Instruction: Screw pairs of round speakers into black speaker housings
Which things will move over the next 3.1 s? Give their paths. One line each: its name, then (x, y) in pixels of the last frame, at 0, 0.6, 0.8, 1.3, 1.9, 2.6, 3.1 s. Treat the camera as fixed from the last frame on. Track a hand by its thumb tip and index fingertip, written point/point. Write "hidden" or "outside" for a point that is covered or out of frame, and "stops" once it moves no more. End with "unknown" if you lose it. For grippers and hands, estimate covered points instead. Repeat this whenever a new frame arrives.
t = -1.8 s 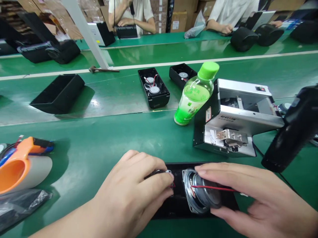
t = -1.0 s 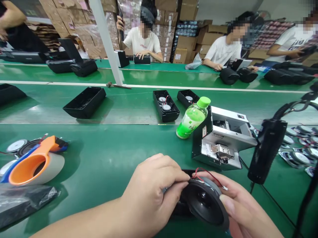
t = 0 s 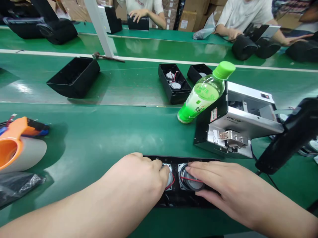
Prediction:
round speaker with red wire: (191, 177) (191, 175) (190, 176) (191, 177) (190, 177) (202, 181) (202, 181)
black electric screwdriver: (288, 139) (288, 139) (288, 139) (288, 139) (288, 139) (288, 139) (295, 142)
left hand: (153, 189)/(160, 184) (153, 190)/(159, 184) (153, 184)/(160, 180) (147, 185)/(160, 177) (149, 182)/(159, 175) (149, 177)/(161, 167) (182, 185)/(196, 172)
right hand: (198, 187)/(186, 170) (200, 183)/(186, 172) (200, 185)/(187, 172) (200, 186)/(186, 174) (198, 188)/(186, 174) (218, 196)/(216, 169) (287, 143)/(269, 132)

